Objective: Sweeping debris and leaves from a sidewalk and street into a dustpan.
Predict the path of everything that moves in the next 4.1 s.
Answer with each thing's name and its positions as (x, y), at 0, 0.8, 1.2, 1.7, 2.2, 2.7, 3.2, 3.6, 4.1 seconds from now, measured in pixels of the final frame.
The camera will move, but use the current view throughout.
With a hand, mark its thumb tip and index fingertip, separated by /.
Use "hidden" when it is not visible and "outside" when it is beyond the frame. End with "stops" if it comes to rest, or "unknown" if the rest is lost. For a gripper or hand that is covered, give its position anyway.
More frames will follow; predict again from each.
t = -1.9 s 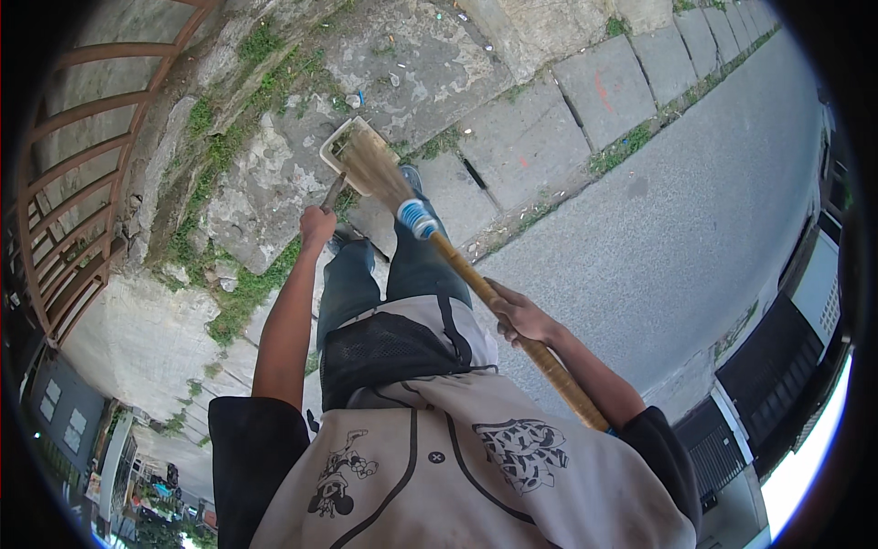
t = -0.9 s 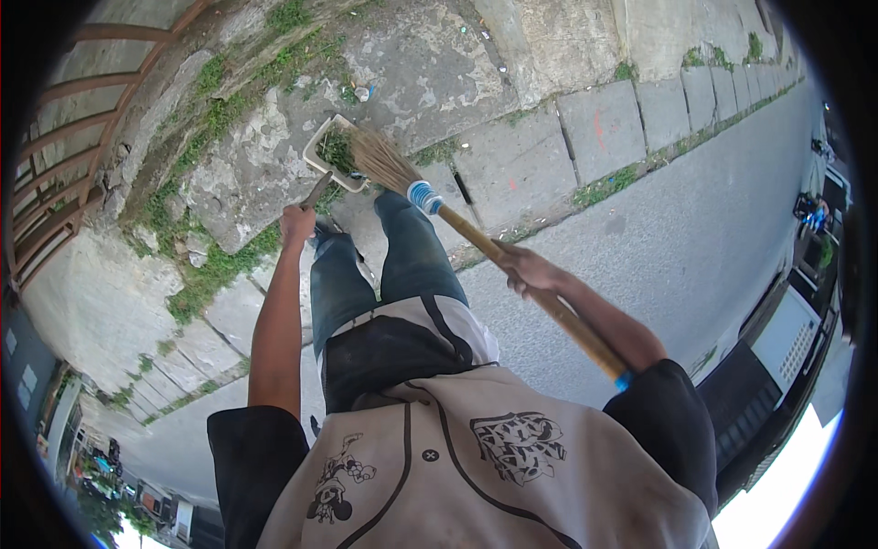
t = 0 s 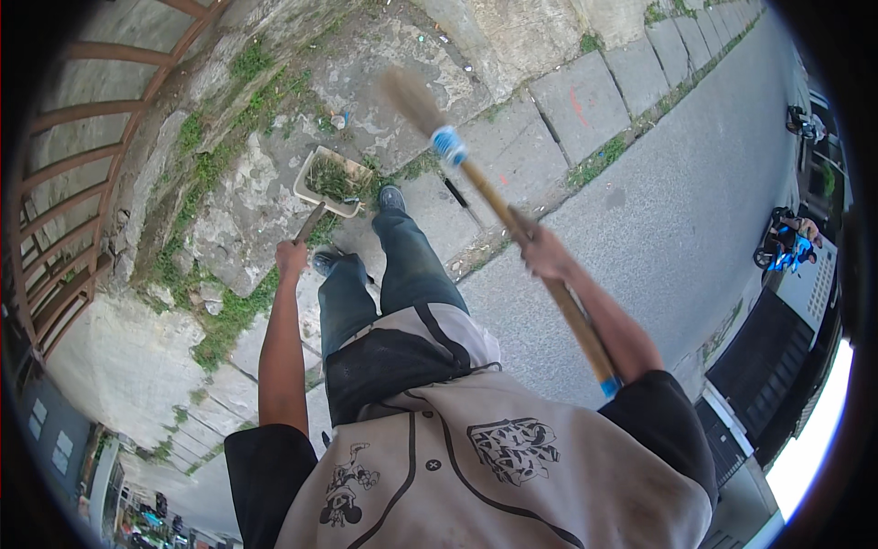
stick broom with bamboo handle: (491, 196) (515, 168) (486, 196) (505, 174) (507, 176) (492, 90) (501, 134) (448, 227) (454, 242)
right hand: (517, 232)/(515, 208) (518, 188)/(519, 172) (510, 222)/(509, 206) (517, 192)/(514, 179) (519, 188)/(512, 180) (492, 102)/(494, 92) (517, 158)/(517, 144) (482, 248)/(481, 233) (479, 267)/(476, 253)

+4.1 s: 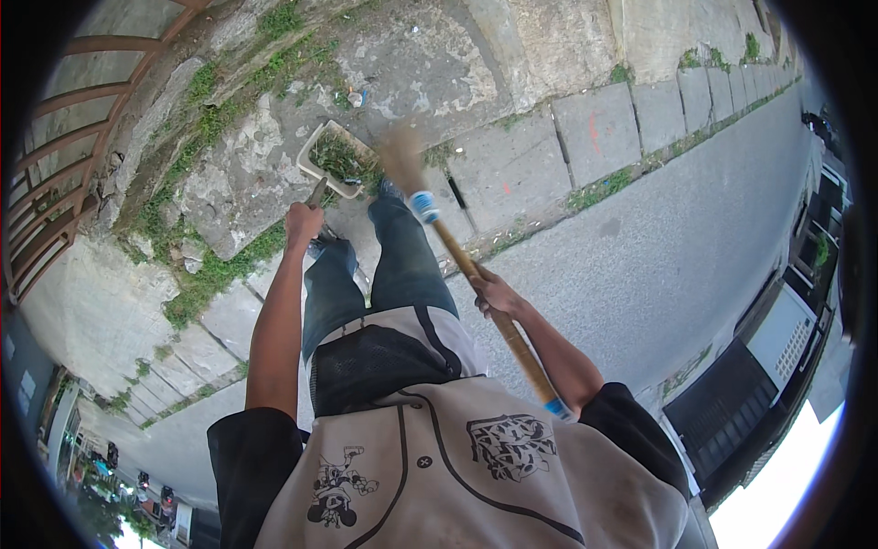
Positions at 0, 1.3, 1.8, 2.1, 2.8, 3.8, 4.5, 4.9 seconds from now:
stick broom with bamboo handle: (454, 250) (525, 227) (438, 283) (503, 242) (390, 292) (352, 286) (409, 167) (457, 136)
cream long-handled dustpan: (335, 161) (338, 166) (328, 162) (328, 166) (289, 174) (276, 197) stops
pile of green leaves and debris: (339, 158) (334, 160) (322, 152) (329, 159) hidden hidden (275, 187) (276, 185)
left hand: (314, 206)/(309, 213) (313, 207)/(305, 217) (304, 211)/(297, 219) (272, 224)/(272, 229) (250, 215)/(243, 220) (241, 253)/(242, 256) stops
right hand: (474, 280)/(473, 264) (531, 257)/(532, 242) (470, 322)/(465, 301) (521, 291)/(521, 269) (432, 342)/(430, 315) (401, 329)/(397, 304) (432, 182)/(430, 176) (482, 163)/(480, 148)

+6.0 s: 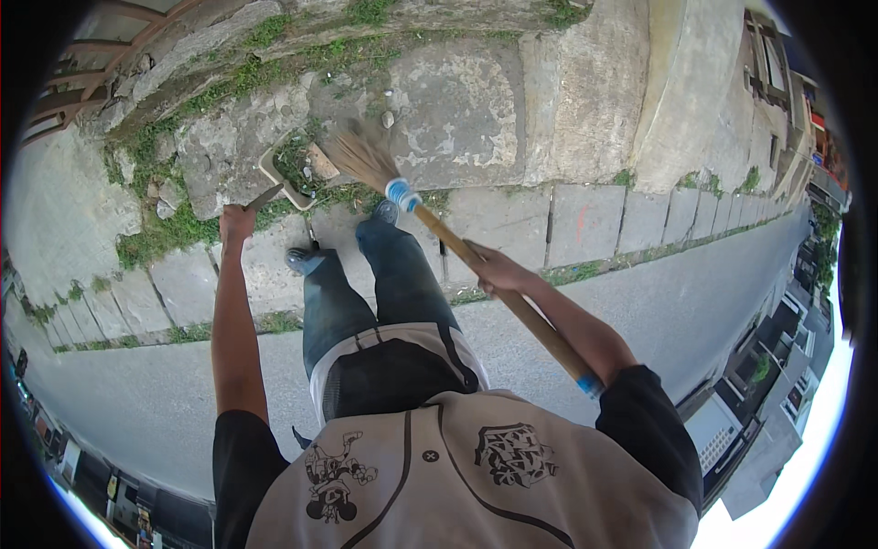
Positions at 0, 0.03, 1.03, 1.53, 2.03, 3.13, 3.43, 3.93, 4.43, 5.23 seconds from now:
stick broom with bamboo handle: (450, 239) (453, 249) (450, 216) (382, 289) (393, 238) (346, 301) (286, 330) (294, 309) (325, 317) (337, 219)
cream long-handled dustpan: (296, 170) (297, 170) (286, 172) (271, 181) (276, 181) (229, 201) (225, 202) stops
pile of green leaves and debris: (295, 163) (296, 163) (283, 166) (266, 171) (275, 174) (230, 194) (226, 196) (225, 200) stops
left hand: (253, 208)/(250, 215) (252, 207)/(249, 213) (255, 211)/(251, 217) (250, 221)/(242, 225) (257, 214)/(249, 217) (191, 236)/(189, 239) (187, 245)/(186, 244) (188, 243)/(187, 242) (189, 246)/(187, 245) (179, 264)/(186, 270)
right hand: (469, 250)/(465, 233) (473, 263)/(468, 245) (465, 257)/(470, 233) (431, 342)/(429, 306) (409, 260)/(412, 239) (350, 341)/(359, 324) (305, 374)/(313, 354) (303, 337)/(311, 320) (324, 356)/(336, 338) (333, 254)/(348, 232)

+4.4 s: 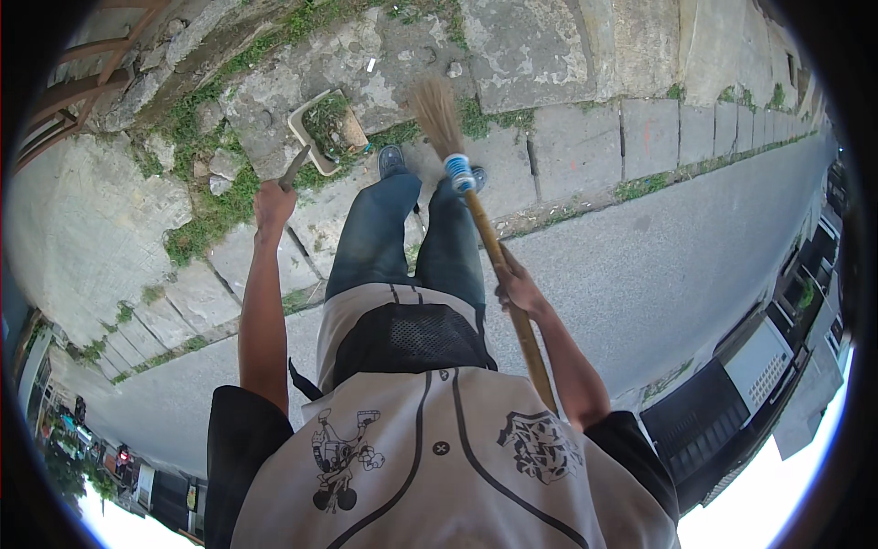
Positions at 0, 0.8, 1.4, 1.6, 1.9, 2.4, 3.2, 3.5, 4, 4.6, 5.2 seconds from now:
stick broom with bamboo handle: (484, 228) (487, 120) (492, 148) (486, 90) (492, 199) (464, 184) (490, 206) (339, 256) (164, 300) (50, 269) hidden
cream long-handled dustpan: (325, 133) (318, 135) (314, 135) (319, 131) (311, 138) (303, 146) (291, 243) (251, 300) (153, 330) (69, 307) (31, 304)
pile of green leaves and debris: (325, 126) (315, 130) (312, 129) (317, 125) (310, 132) (302, 140) (281, 256) (241, 316) (145, 341) (63, 317) (28, 311)
left hand: (288, 186)/(282, 188) (273, 215)/(281, 221) (277, 210)/(285, 214) (281, 199)/(289, 206) (281, 200)/(289, 210) (284, 210)/(288, 216) (354, 337)/(358, 330) (329, 364)/(330, 354) (218, 381)/(218, 372) (111, 351)/(111, 344) (54, 331)/(54, 327)
right hand: (494, 269)/(496, 250) (493, 154)/(497, 134) (521, 195)/(523, 172) (496, 118)/(497, 103) (521, 220)/(518, 202) (492, 208)/(490, 187) (535, 254)/(528, 213) (387, 290)/(376, 251) (182, 329)/(180, 299) (50, 280)/(51, 262) unknown

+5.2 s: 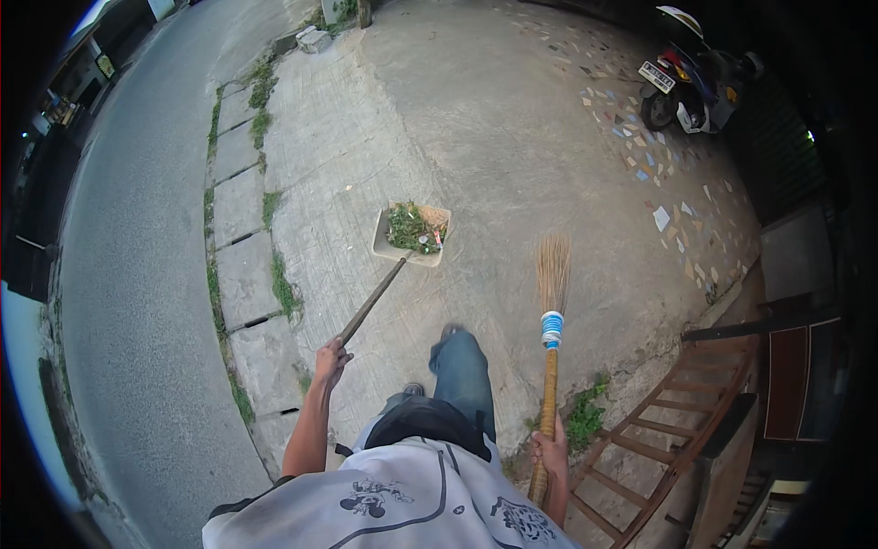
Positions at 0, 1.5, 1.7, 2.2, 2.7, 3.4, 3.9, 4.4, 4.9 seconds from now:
stick broom with bamboo handle: (550, 382) (424, 19) (414, 2) outside outside outside stops
cream long-handled dustpan: (412, 235) (325, 19) (321, 7) outside outside (335, 6) outside stops
pile of green leaves and debris: (410, 229) (323, 40) (319, 28) (320, 14) (332, 15) (337, 28) stops
left hand: (341, 339)/(348, 337) (294, 47)/(296, 48) (290, 31)/(292, 30) (297, 11)/(299, 11) (313, 16)/(313, 15) (324, 24)/(322, 27) (315, 24)/(312, 26) stops
right hand: (534, 436)/(555, 409) (419, 21)/(432, 24) (407, 3)/(420, 7) outside outside outside stops

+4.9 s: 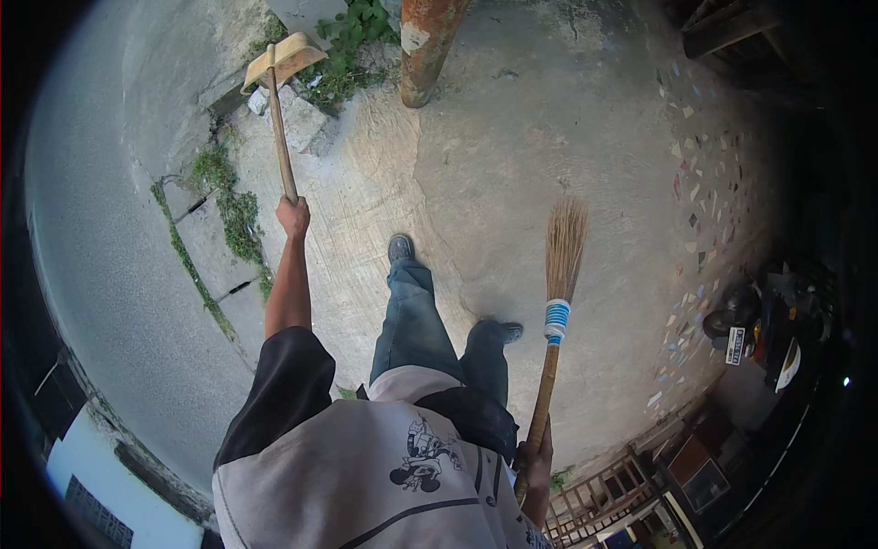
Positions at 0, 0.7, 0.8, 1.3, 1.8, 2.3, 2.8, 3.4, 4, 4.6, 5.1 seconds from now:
stick broom with bamboo handle: (547, 375) (546, 402) (541, 412) (495, 469) (504, 486) (456, 507) (449, 521) (446, 532) (485, 537) (497, 531) (507, 528)
cream long-handled dustpan: (283, 62) (297, 99) (317, 129) (545, 313) (580, 412) (540, 486) (520, 508) (503, 519) (494, 518) stops
left hand: (300, 198)/(294, 202) (309, 245)/(306, 248) (318, 260)/(317, 264) (443, 369)/(441, 372) (538, 413)/(529, 410) (545, 471)/(541, 468) (517, 494)/(516, 493) (495, 512)/(493, 512) (478, 519)/(475, 521) (471, 520)/(468, 523) (466, 523)/(464, 526)
right hand: (522, 447)/(546, 416) (514, 453)/(535, 430) (507, 460)/(527, 438) (461, 489)/(478, 480) (478, 492)/(482, 490) (454, 509)/(447, 507) (447, 520)/(443, 519) (443, 534)/(439, 531) (474, 543)/(477, 541) (492, 535)/(490, 533) (502, 533)/(506, 528)

